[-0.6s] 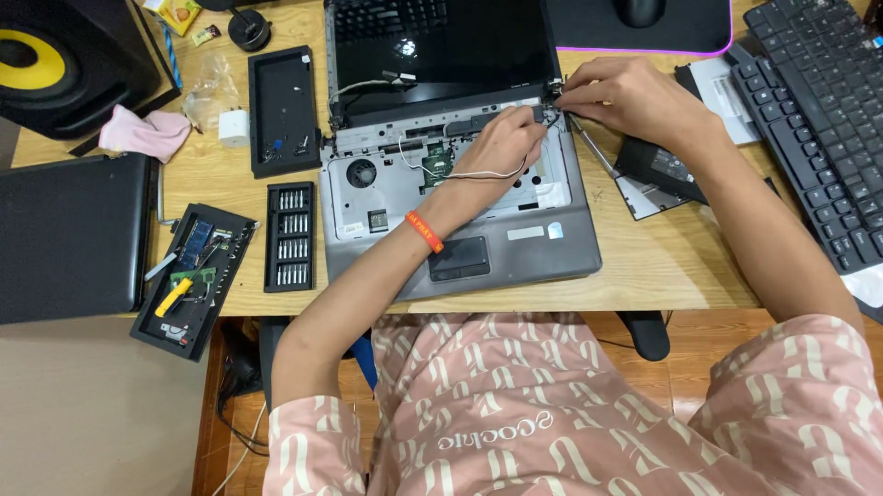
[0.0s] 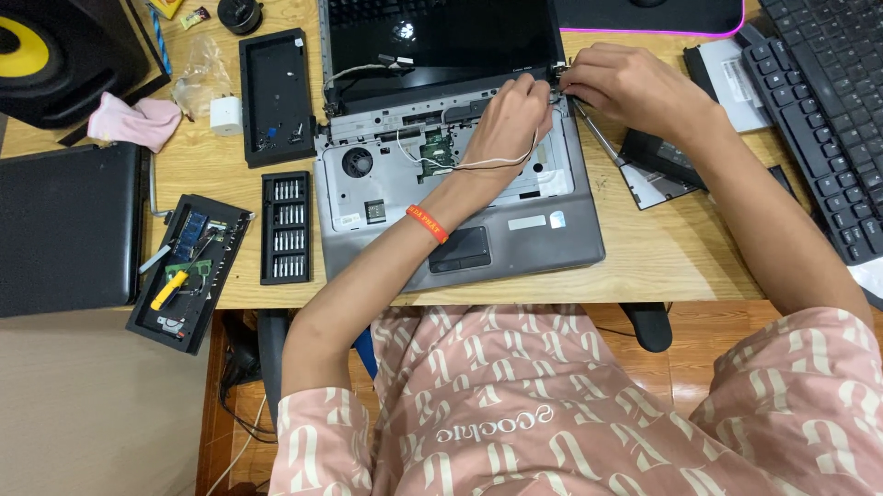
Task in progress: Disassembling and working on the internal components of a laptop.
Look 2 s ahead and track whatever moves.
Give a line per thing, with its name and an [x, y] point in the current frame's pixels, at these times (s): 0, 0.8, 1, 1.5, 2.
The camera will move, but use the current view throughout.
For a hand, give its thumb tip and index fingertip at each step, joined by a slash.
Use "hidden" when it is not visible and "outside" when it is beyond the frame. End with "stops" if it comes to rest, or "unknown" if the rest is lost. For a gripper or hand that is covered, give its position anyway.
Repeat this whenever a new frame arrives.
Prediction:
thin white and black antenna wires: [487, 164] [484, 137] [481, 151] [487, 166] [476, 164]
left hand: [549, 110]/[541, 103] [542, 101]/[538, 97] [538, 121]/[536, 119] [547, 139]/[541, 123] [538, 145]/[540, 127]

